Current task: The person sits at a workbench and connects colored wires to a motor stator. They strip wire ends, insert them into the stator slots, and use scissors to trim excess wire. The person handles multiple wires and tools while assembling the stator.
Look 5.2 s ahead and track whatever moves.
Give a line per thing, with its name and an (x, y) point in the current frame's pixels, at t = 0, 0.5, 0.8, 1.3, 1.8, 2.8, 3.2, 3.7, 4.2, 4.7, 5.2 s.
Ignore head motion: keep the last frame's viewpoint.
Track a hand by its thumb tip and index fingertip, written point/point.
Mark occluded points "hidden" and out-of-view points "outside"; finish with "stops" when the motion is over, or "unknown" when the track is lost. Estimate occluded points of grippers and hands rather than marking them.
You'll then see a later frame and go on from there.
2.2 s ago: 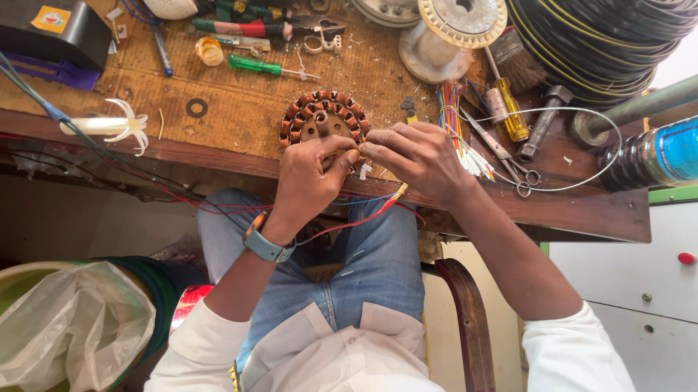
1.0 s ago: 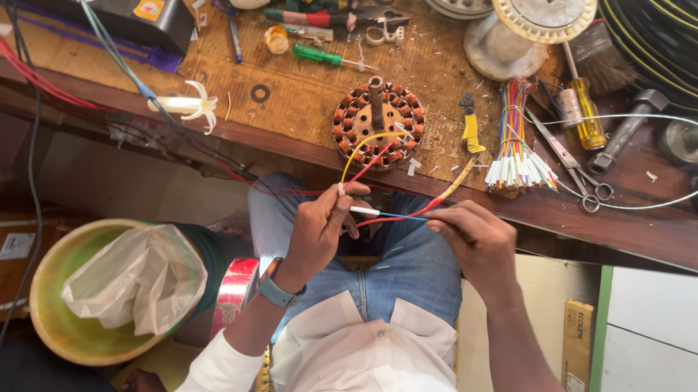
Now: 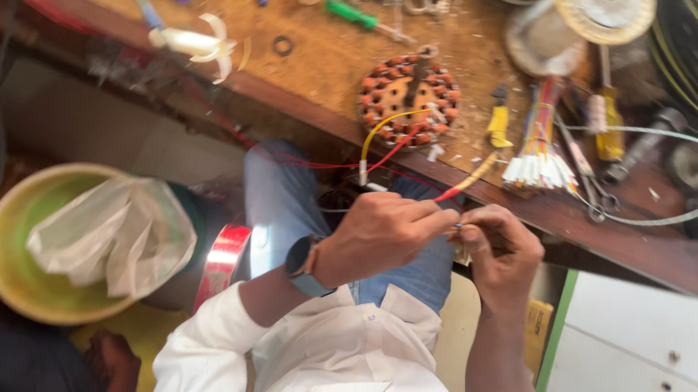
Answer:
blue lead wire: (457, 225) (403, 142) (411, 144) (451, 140) (455, 145) (451, 149) hidden hidden hidden hidden hidden
yellow lead wire: (382, 123) (382, 123) (382, 123) hidden hidden hidden hidden (438, 125) stops
left hand: (432, 231)/(448, 218) (388, 141)/(400, 136) (408, 147)/(420, 133) (434, 143)/(454, 126) (448, 150)/(453, 138) (445, 152)/(449, 145) (448, 154)/(455, 144) (440, 159)/(456, 149) (447, 158)/(458, 150) (440, 156)/(454, 150) (443, 155)/(452, 147)
right hand: (466, 227)/(467, 223) (422, 146)/(434, 125) (442, 148)/(451, 143) (476, 151)/(474, 152) (467, 151)/(465, 151) (472, 151)/(471, 148) (484, 158)/(485, 142) (475, 143)/(483, 138) (476, 145)/(482, 138) (469, 142)/(473, 131) (455, 156)/(458, 148)

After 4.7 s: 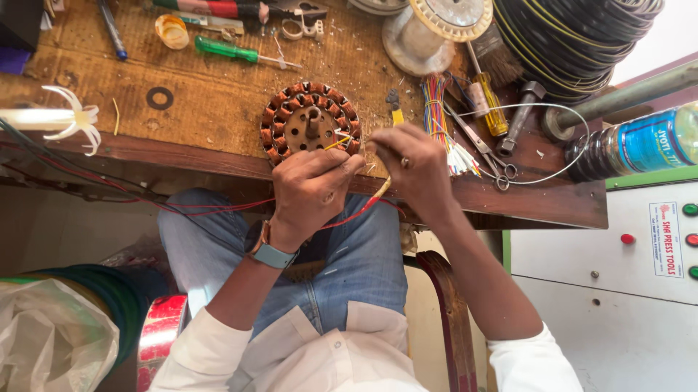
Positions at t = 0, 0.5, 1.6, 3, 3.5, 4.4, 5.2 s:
left hand: (352, 169)/(362, 160) (354, 167)/(359, 158) (352, 161)/(353, 153) (351, 172)/(347, 167) (353, 175)/(349, 169) (350, 170)/(342, 170) (350, 171)/(343, 171)
right hand: (374, 149)/(374, 138) (366, 164)/(366, 156) (366, 168)/(366, 159) (359, 170)/(363, 161) (359, 177)/(363, 168) (352, 181)/(358, 156) (353, 190)/(358, 158)

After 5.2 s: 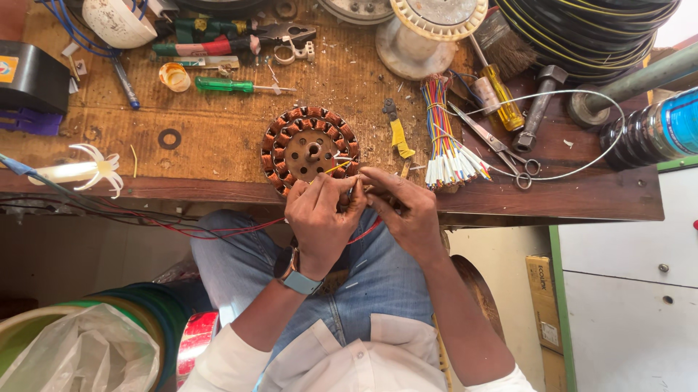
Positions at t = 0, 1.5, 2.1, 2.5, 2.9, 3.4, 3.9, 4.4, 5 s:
yellow lead wire: (337, 167) (333, 167) (354, 161) (354, 162) (351, 159) (333, 167) (340, 168) (332, 167) (345, 160)
left hand: (360, 182)/(351, 184) (360, 181)/(354, 174) (357, 174)/(352, 164) (360, 177)/(361, 169) (356, 175)/(356, 163) (355, 183)/(363, 167) (356, 182)/(359, 174) (352, 183)/(359, 168) (351, 177)/(350, 166)
right hand: (368, 200)/(368, 168) (377, 179)/(377, 173) (372, 170)/(365, 163) (375, 167)/(373, 174) (368, 175)/(370, 159) (376, 177)/(376, 172) (374, 181)/(369, 170) stops

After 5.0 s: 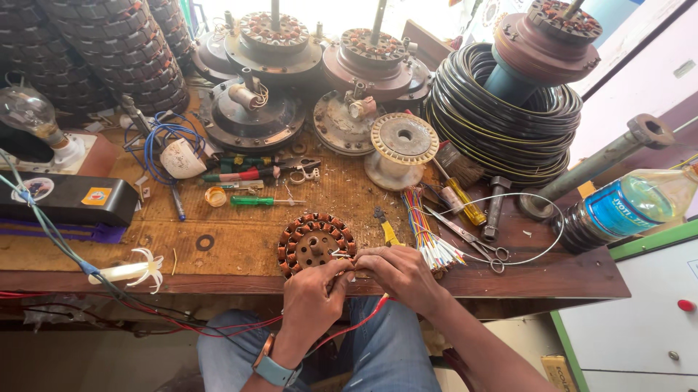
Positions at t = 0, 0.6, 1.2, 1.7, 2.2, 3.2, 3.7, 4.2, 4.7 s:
metal scissors: (471, 240) (471, 240) (471, 240) (471, 240) (471, 240) (471, 240) (487, 247) (487, 262) (494, 270)
yellow lead wire: (345, 259) (332, 262) (342, 263) (328, 266) (339, 269) (342, 263) (343, 260) (338, 267) (342, 262)
left hand: (351, 274)/(349, 264) (348, 279)/(348, 268) (350, 282)/(351, 269) (351, 282)/(353, 274) (357, 294)/(360, 280) (361, 292)/(358, 266) (360, 286)/(355, 279) stops
right hand: (367, 274)/(363, 261) (364, 263)/(366, 260) (370, 281)/(362, 270) (375, 276)/(381, 269) (515, 272)/(512, 277) (509, 267)/(492, 231) (524, 272)/(526, 255) (521, 299)/(525, 279) (524, 323)/(526, 276)

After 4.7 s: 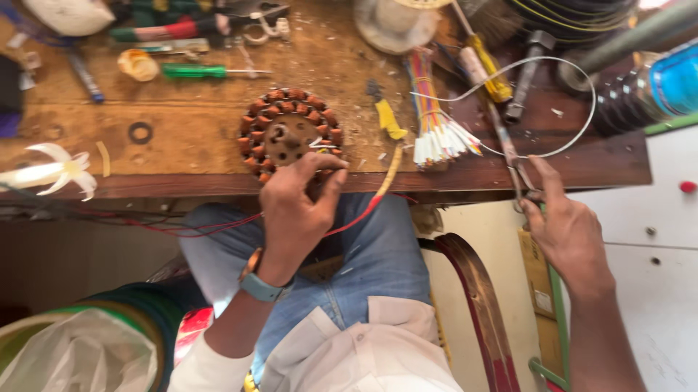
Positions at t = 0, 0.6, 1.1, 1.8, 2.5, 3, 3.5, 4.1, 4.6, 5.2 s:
metal scissors: (509, 152) (407, 237) (359, 202) (358, 208) (385, 205) (359, 184) (361, 178) (400, 196) (372, 230) (397, 193)
yellow lead wire: (325, 147) (323, 153) (318, 158) (314, 160) (315, 154) hidden hidden hidden hidden hidden
left hand: (343, 172)/(337, 165) (344, 174)/(342, 165) (344, 183)/(341, 176) (341, 182)/(336, 174) (331, 160)/(321, 138) (326, 160)/(326, 149) (329, 163)/(327, 156) (310, 151)/(299, 137) (313, 142)/(303, 130) (330, 134)/(327, 121)
right hand: (524, 206)/(539, 157) (392, 288)/(387, 240) (354, 265)/(364, 220) (355, 269)/(373, 243) (382, 276)/(386, 209) (370, 251)/(379, 197) (378, 238)/(397, 192) (398, 265)/(389, 224) (369, 281)/(363, 231) (373, 243)/(373, 216)

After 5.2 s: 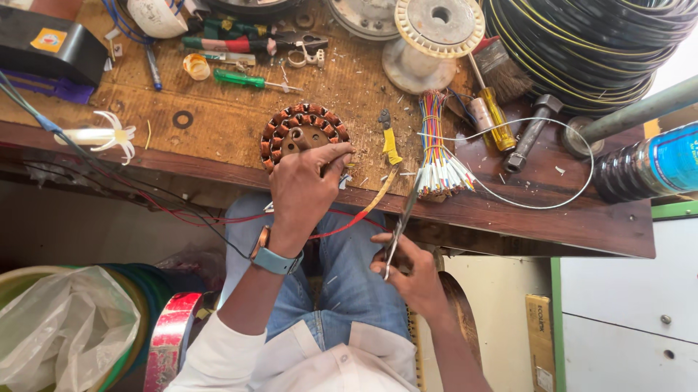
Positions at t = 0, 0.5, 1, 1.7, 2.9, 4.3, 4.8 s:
metal scissors: (401, 223) (393, 221) (377, 180) (374, 179) (463, 150) stops
yellow lead wire: hidden hidden hidden hidden (322, 174) (343, 160) (343, 160)
red lead wire: hidden hidden (347, 148) (345, 154) (323, 191) (277, 210) (267, 213)
left hand: (348, 156)/(348, 145) (354, 161)/(353, 145) (349, 157)/(348, 152) (347, 162)/(347, 155) (292, 212)/(280, 195) (258, 200)/(248, 184) (254, 205)/(253, 201)
right hand: (371, 268)/(376, 242) (386, 264)/(398, 214) (396, 247)/(412, 195) (392, 245)/(409, 197) (502, 166)/(492, 152) (270, 192)/(268, 190) (274, 207)/(271, 197)

